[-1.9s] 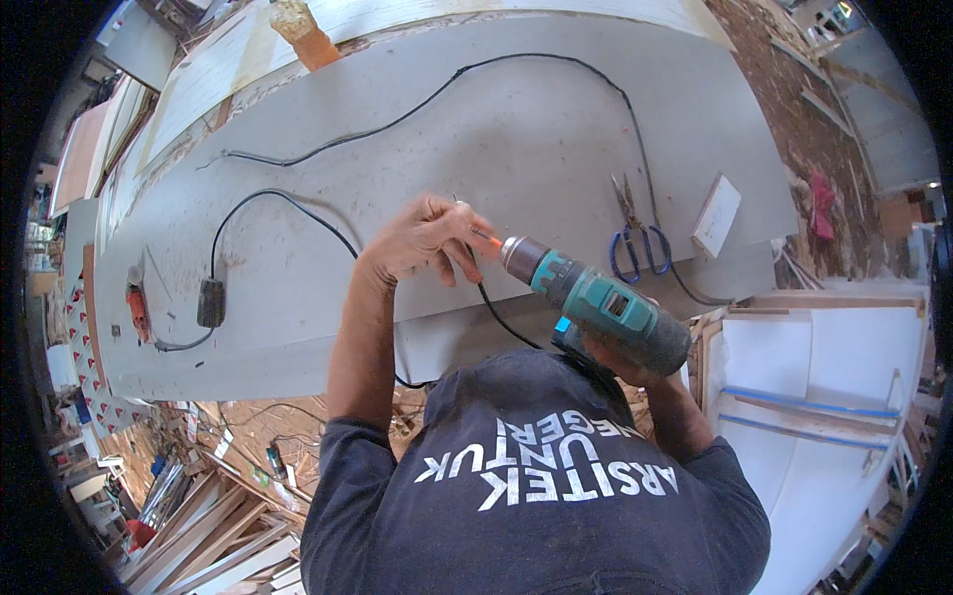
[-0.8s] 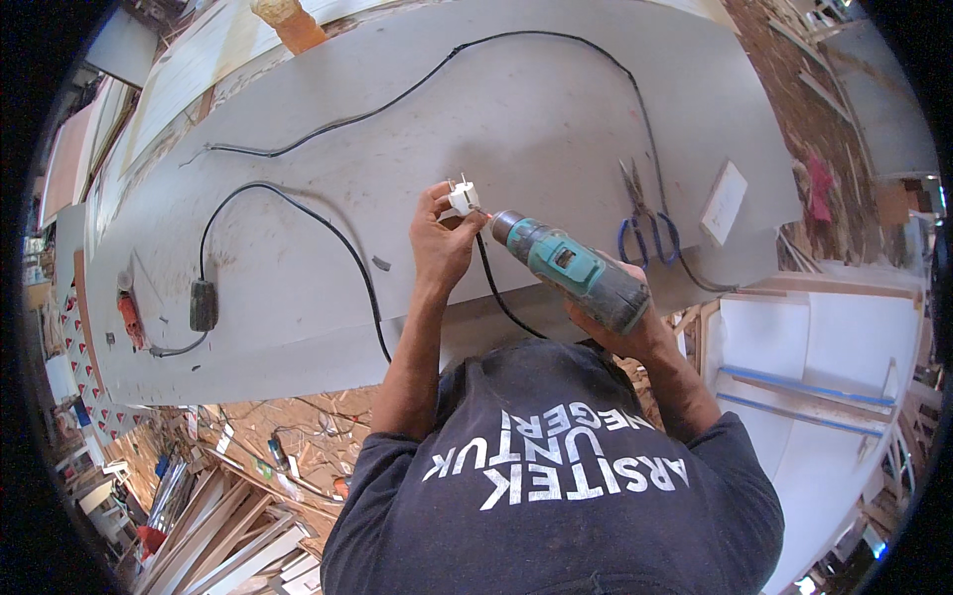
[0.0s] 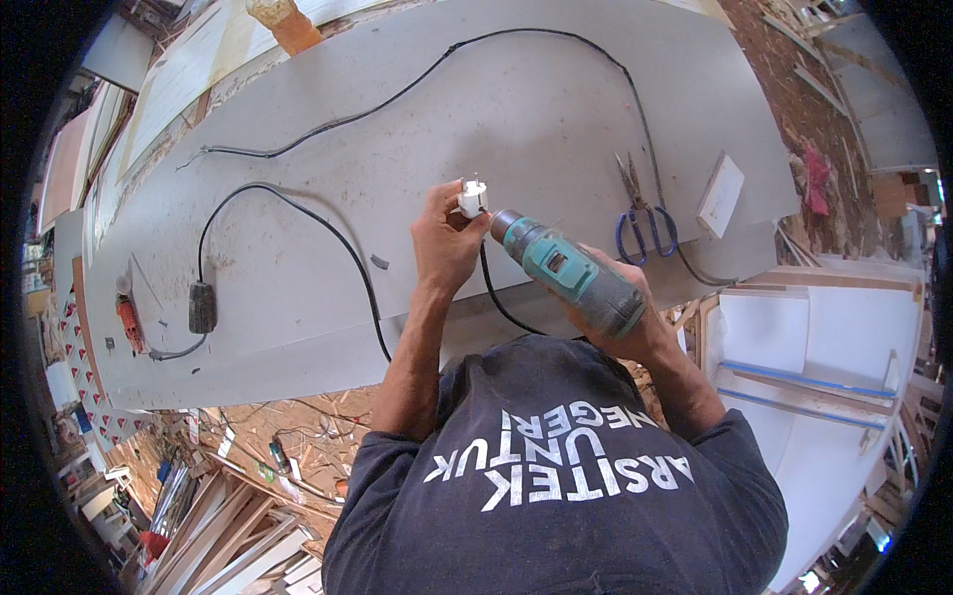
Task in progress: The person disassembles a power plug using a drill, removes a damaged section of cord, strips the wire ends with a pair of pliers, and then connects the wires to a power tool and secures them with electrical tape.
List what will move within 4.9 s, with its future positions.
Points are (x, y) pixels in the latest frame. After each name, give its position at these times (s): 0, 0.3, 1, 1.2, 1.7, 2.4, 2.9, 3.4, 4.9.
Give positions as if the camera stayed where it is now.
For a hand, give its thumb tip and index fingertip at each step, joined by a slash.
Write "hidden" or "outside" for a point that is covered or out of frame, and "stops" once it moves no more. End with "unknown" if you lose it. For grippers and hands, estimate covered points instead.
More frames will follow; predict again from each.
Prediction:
teal cordless drill: (569, 274) (563, 277) (565, 291) (607, 244) (568, 155) (578, 179) stops
white power plug: (474, 198) (475, 203) (462, 219) (427, 232) (423, 265) (370, 330) (305, 437) (343, 565) (246, 347)
black power cord: (335, 232) (335, 232) (328, 228) (329, 228) (323, 233) (314, 249) (311, 284) (325, 315) (271, 240)
left hand: (485, 213)/(468, 185) (485, 215)/(473, 189) (475, 224)/(456, 198) (452, 233)/(423, 210) (453, 250)/(417, 224) (395, 286)/(389, 237) (313, 356)/(324, 354) (340, 522)/(325, 497) (237, 388)/(244, 378)
right hand: (567, 308)/(566, 252) (569, 311)/(561, 248) (571, 314)/(564, 261) (596, 285)/(593, 246) (546, 173)/(553, 159) (439, 307)/(439, 304) (400, 381)/(403, 372) (444, 479)/(433, 473) (287, 312)/(276, 297)

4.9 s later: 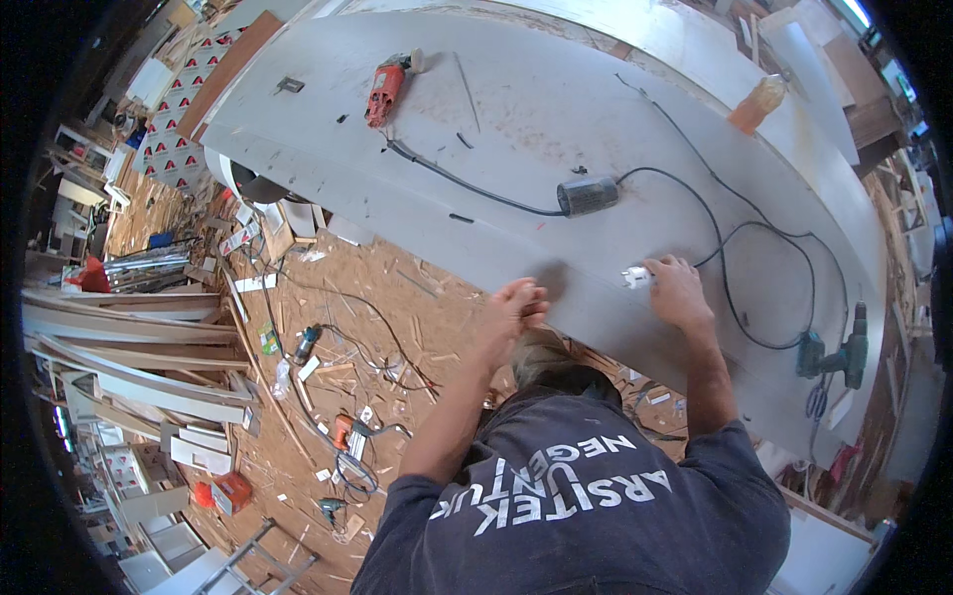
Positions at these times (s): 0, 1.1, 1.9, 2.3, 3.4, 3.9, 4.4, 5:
black power cord: (719, 238) (494, 211) (538, 176) (528, 173) (539, 185) (533, 183) stops
black cylindrical grinder housing: (587, 193) (564, 208) (414, 173) (407, 169) (409, 163) (419, 167) (411, 167) (402, 168)
left hand: (528, 287)/(532, 284) (397, 148)/(397, 162) stops
right hand: (657, 283)/(652, 263) (562, 237)/(582, 192) (439, 193)/(448, 169) (426, 188)/(437, 172) (409, 180)/(437, 172) (424, 180)/(448, 167) (402, 154)/(413, 155) (402, 142)/(415, 148)

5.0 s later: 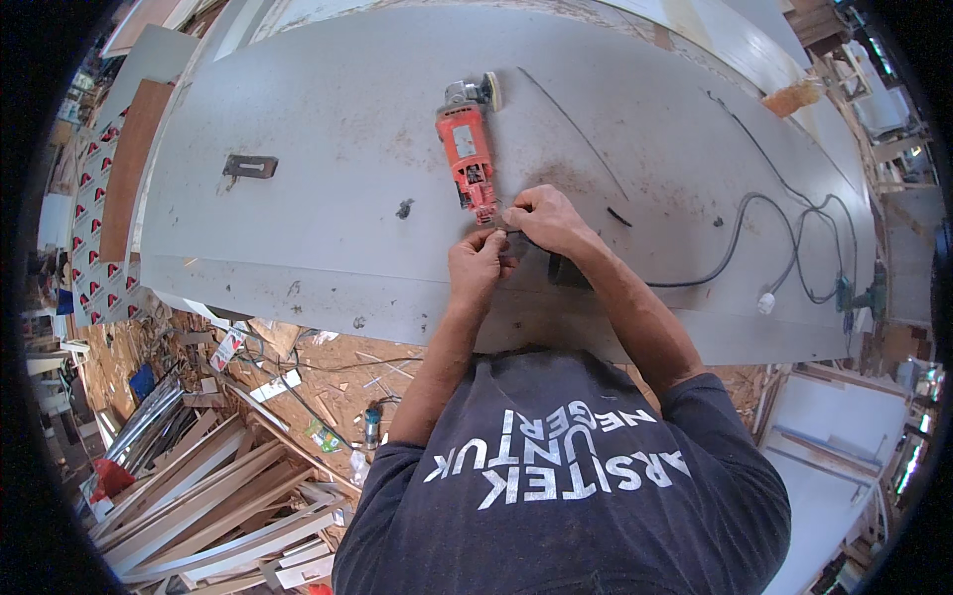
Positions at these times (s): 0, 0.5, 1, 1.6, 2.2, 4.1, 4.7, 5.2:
left hand: (502, 230)/(504, 234) (499, 231)/(504, 232) (481, 260)/(481, 253) (445, 402)/(446, 396) (443, 479)/(444, 482) (165, 398)/(171, 398) (146, 397)/(151, 398) (131, 388)/(134, 388)
right hand: (510, 217)/(520, 217) (513, 219)/(514, 219) (518, 220)/(516, 221) (511, 219)/(516, 220) (567, 173)/(567, 173) (78, 352)/(78, 351) (53, 389)/(54, 391) (62, 394)/(65, 400)

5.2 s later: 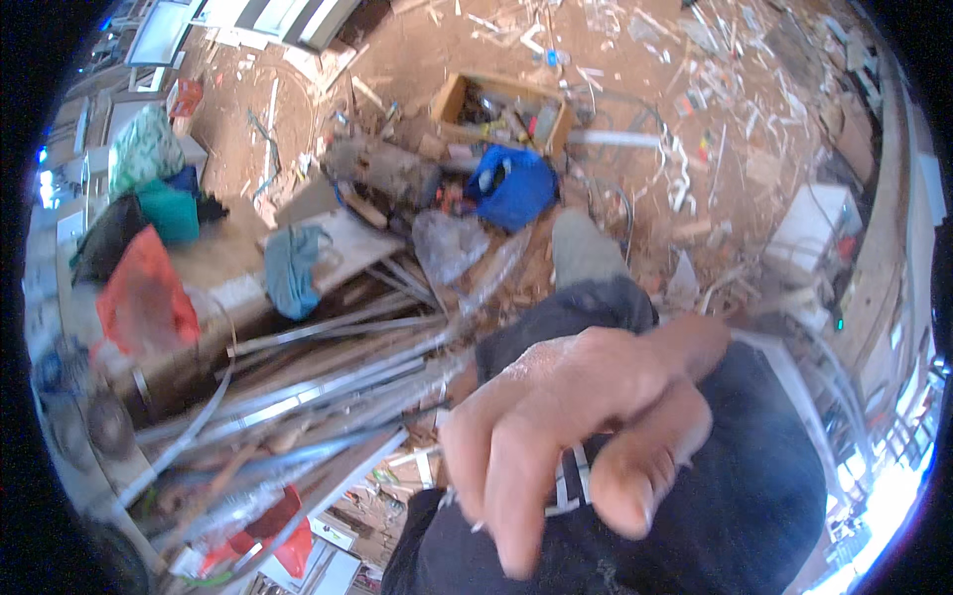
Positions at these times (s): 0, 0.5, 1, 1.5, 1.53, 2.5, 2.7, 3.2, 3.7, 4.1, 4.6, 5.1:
roll of black electrical tape: hidden hidden hidden hidden hidden hidden (473, 515) (444, 556) (406, 585) (383, 591) outside outside
left hand: (483, 344)/(482, 346) (539, 278)/(512, 284) (551, 269)/(520, 286) (552, 259)/(529, 274) (550, 258)/(529, 272) (462, 447)/(464, 428) (472, 511)/(473, 494) (443, 556)/(437, 544) (410, 587)/(412, 578) (385, 593)/(383, 587) outside outside
right hand: (626, 527)/(494, 533) (486, 131)/(493, 132) (482, 120)/(484, 118) (472, 117)/(473, 120) (468, 119)/(469, 124) (456, 469)/(453, 461) (471, 535)/(462, 528) (437, 563)/(435, 563) (409, 591)/(403, 587) (381, 594)/(381, 592) outside outside

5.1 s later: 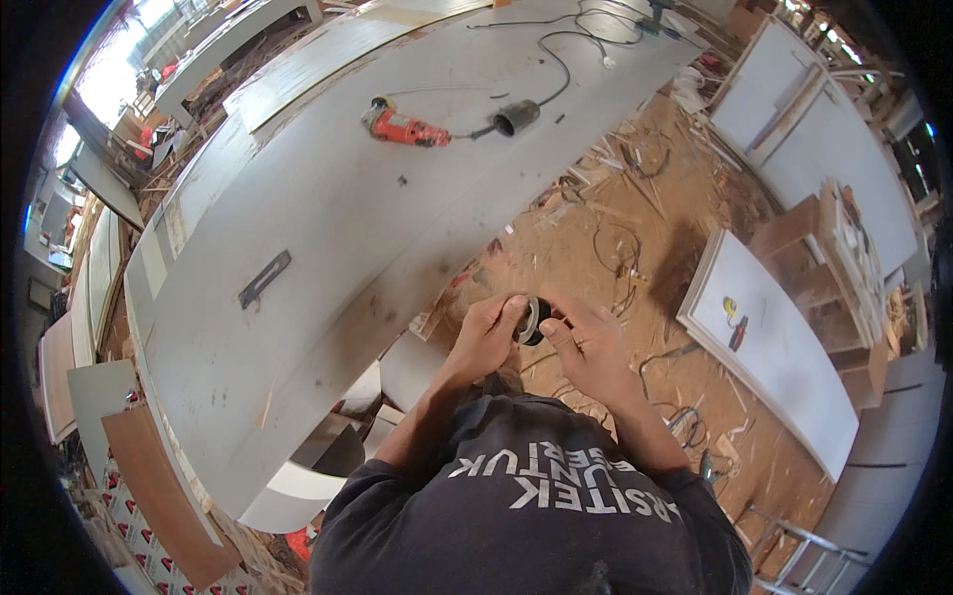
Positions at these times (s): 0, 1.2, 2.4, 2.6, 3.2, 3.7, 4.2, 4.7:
roll of black electrical tape: (532, 320) (503, 131) (473, 118) (459, 137) (455, 153) (459, 153) (460, 156) (470, 152)
left hand: (520, 301)/(529, 309) (479, 136)/(478, 142) (450, 116)/(454, 119) (436, 131)/(442, 127) (432, 158)/(430, 160) (435, 161)/(432, 164) (443, 165)/(448, 160) (452, 158)/(446, 153)
right hand: (546, 331)/(549, 297) (518, 113)/(510, 106) (495, 110)/(491, 101) (483, 112)/(469, 99) (473, 143)/(468, 134) (476, 143)/(470, 133) (478, 144)/(469, 148) (483, 139)/(478, 150)

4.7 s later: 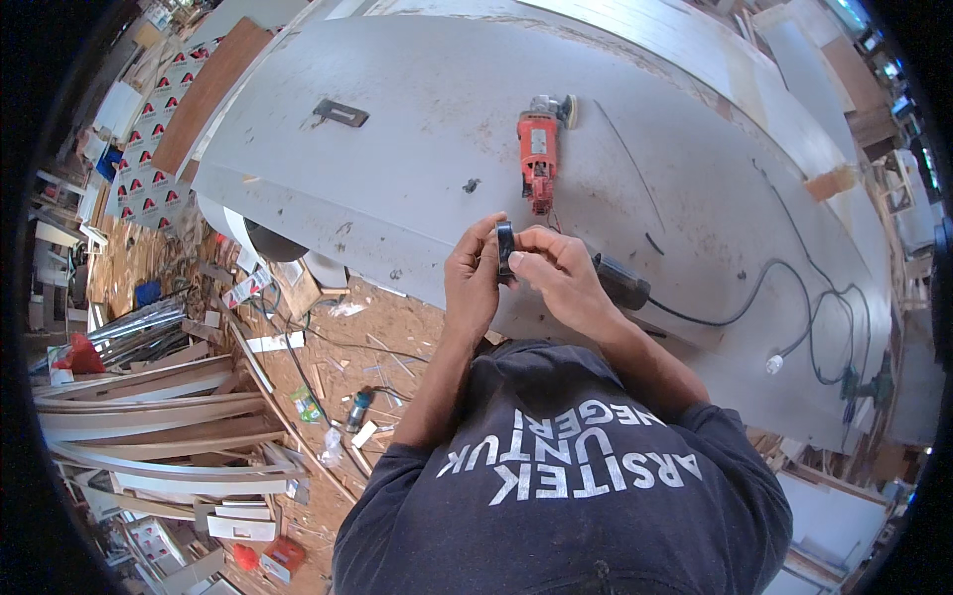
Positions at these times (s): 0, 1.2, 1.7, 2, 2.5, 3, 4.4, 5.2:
roll of black electrical tape: (505, 250) (515, 252) (519, 253) (522, 254) (505, 260) (501, 263) (513, 267) (520, 270)
left hand: (492, 232)/(504, 219) (504, 242)/(511, 217) (506, 239)/(513, 214) (512, 244)/(520, 221) (497, 252)/(503, 238) (490, 255)/(497, 240) (505, 253)/(517, 254) (511, 257)/(523, 275)
right hand: (516, 261)/(508, 260) (531, 276)/(515, 265) (537, 276)/(522, 265) (540, 272)/(528, 269) (530, 268)/(525, 244) (526, 273)/(526, 259) (529, 268)/(519, 242) (537, 262)/(524, 249)

